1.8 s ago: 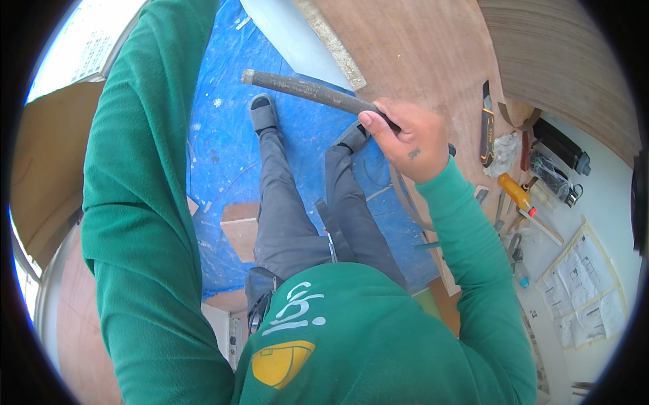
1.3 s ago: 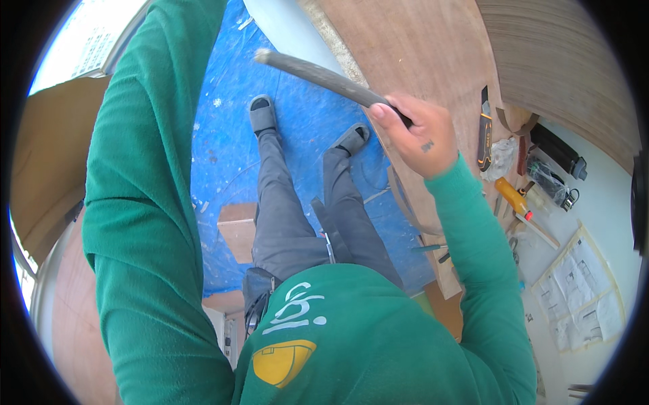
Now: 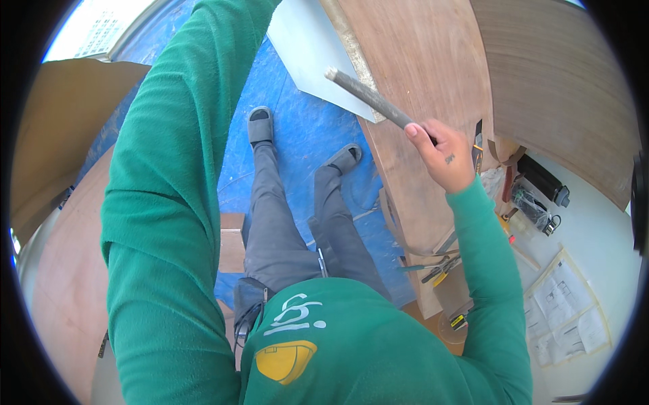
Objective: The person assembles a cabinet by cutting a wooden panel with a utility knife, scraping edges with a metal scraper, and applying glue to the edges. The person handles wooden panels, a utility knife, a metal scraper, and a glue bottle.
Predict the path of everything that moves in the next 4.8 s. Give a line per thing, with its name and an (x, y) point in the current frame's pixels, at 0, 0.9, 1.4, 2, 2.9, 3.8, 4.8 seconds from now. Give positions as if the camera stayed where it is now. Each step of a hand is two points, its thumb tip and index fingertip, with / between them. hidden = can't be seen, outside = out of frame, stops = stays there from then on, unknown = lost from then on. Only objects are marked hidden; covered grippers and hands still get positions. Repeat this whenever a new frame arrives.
long metal file with black handle: (383, 105) (358, 6) outside outside outside outside outside
white laminated cabinet panel: (322, 51) (332, 49) (337, 45) (319, 26) (316, 31) (306, 23) (297, 8)
left hand: outside outside outside outside outside outside (340, 21)/outside
right hand: (407, 122)/(420, 139) (388, 36)/(410, 64) (387, 14)/(402, 43) outside/(401, 6) outside outside/(423, 12) outside/(387, 5)

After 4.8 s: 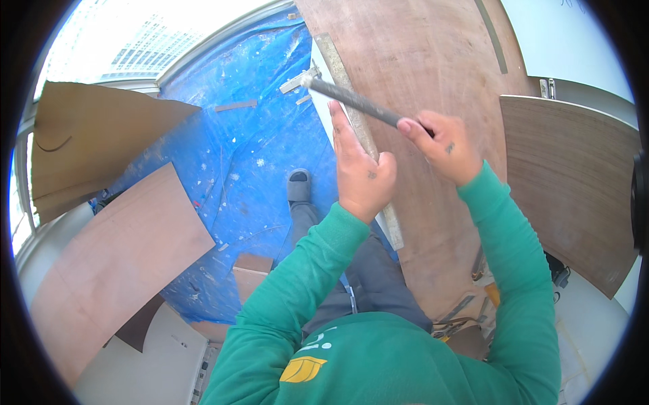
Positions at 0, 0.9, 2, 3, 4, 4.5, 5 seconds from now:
long metal file with black handle: (370, 107) (363, 100) (367, 91) (327, 37) (459, 96) (460, 100) (470, 128)
white laminated cabinet panel: (345, 137) (337, 134) (334, 132) (329, 123) (352, 156) (348, 140) (358, 163)
left hand: (380, 154)/(331, 107) (379, 157)/(336, 106) (380, 154)/(334, 105) (381, 153)/(334, 105) (347, 75)/(338, 29) (374, 257)/(404, 227) (366, 163)/(380, 110)
right hand: (400, 122)/(422, 138) (393, 109)/(418, 122) (392, 100)/(415, 120) (350, 50)/(384, 70) (464, 123)/(476, 120) (463, 145)/(474, 133) (425, 279)/(433, 270)

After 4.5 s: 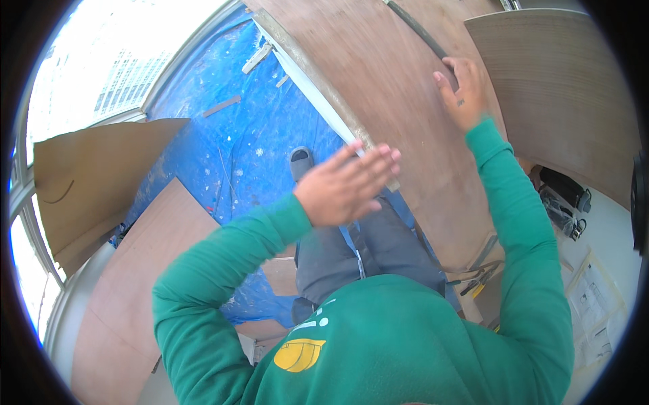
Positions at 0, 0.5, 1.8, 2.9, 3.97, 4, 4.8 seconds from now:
long metal file with black handle: (423, 34) (442, 58) (442, 58) (442, 58) (449, 80) (449, 80) (405, 204)
white laminated cabinet panel: (316, 97) (333, 117) (339, 121) (350, 126) (329, 123) (328, 124) (334, 120)
left hand: (374, 206)/(395, 167) (339, 112)/(334, 58) (376, 173)/(348, 133) (370, 177)/(349, 147) (352, 22)/outside (352, 24)/outside (357, 26)/(351, 6)
right hand: (438, 75)/(446, 61) (438, 221)/(444, 211) (458, 249)/(455, 251) (497, 227)/(500, 223) (450, 90)/(453, 79) (451, 90)/(453, 81) (394, 237)/(384, 246)

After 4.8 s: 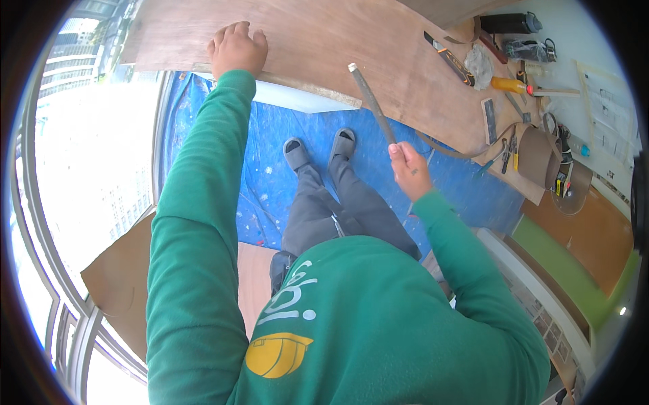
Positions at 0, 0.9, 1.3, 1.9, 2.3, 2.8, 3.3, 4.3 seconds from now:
long metal file with black handle: (379, 114) (373, 108) (363, 97) (367, 109) (401, 121) (461, 144) (488, 115) (438, 35)
white laminated cabinet panel: (289, 95) (287, 94) (288, 95) (284, 94) (277, 91) (271, 91) (275, 96) (275, 96)
left hand: (257, 31)/(244, 23) (259, 31)/(245, 22) (259, 32)/(245, 23) (259, 34)/(245, 24) (260, 34)/(249, 28) (345, 104)/(336, 100) (406, 100)/(417, 78) (304, 179)/(293, 193)
right hand: (392, 144)/(393, 159) (381, 131)/(387, 147) (374, 119)/(382, 135) (377, 127)/(386, 143) (394, 146)/(399, 157) (445, 155)/(441, 170) (462, 123)/(460, 125) (428, 52)/(424, 47)

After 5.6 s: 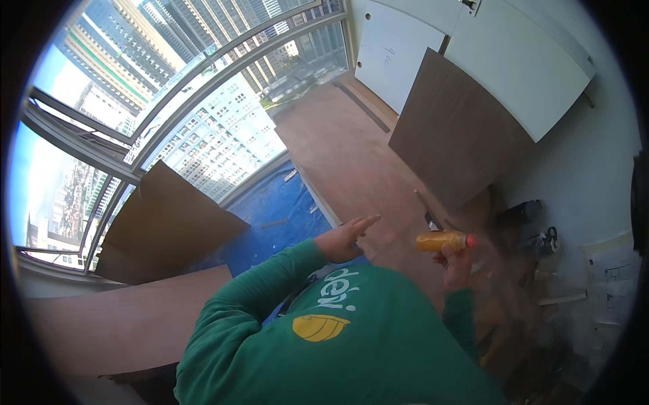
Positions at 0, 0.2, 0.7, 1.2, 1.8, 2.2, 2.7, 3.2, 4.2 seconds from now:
amber glue bottle with red cap: (444, 241) (398, 223) (359, 221) (355, 239) (309, 317) (291, 321) (275, 250) (314, 234) (348, 251)
left hand: (368, 247)/(370, 227) (382, 244)/(388, 214) (347, 212)/(358, 194) (304, 191)/(305, 191) (238, 211)/(239, 208) (240, 212)/(246, 213) (262, 176)/(259, 171) (334, 203)/(345, 202) (320, 211)/(337, 216)
right hand: (451, 247)/(457, 237) (394, 239)/(398, 209) (374, 188)/(353, 217) (378, 241)/(358, 231) (317, 325)/(324, 310) (294, 325)/(309, 313) (277, 244)/(292, 253) (313, 228)/(326, 238) (351, 243)/(360, 252)

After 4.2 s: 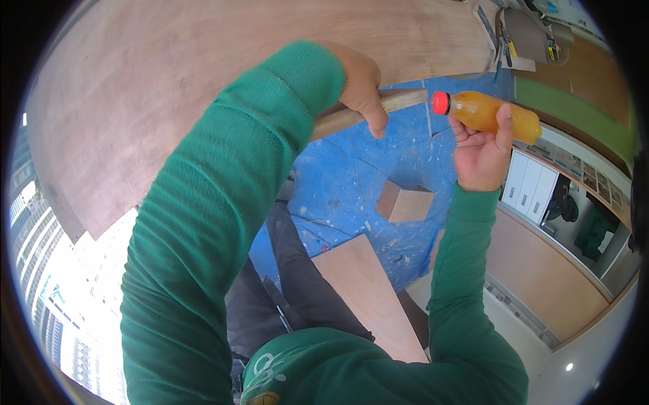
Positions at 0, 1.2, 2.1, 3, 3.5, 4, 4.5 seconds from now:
amber glue bottle with red cap: (489, 115) (490, 114) (491, 106) (490, 105) (487, 107) (504, 112) (491, 104)
left hand: (367, 133)/(356, 99) (373, 133)/(357, 97) (370, 133)/(360, 92) (367, 118)/(353, 68) (368, 76)/(354, 52) stops
right hand: (507, 110)/(491, 98) (463, 99)/(484, 93) (465, 92)/(480, 91) (456, 94)/(475, 88) (456, 93)/(477, 85) (490, 99)/(501, 93) (510, 98)/(495, 88)

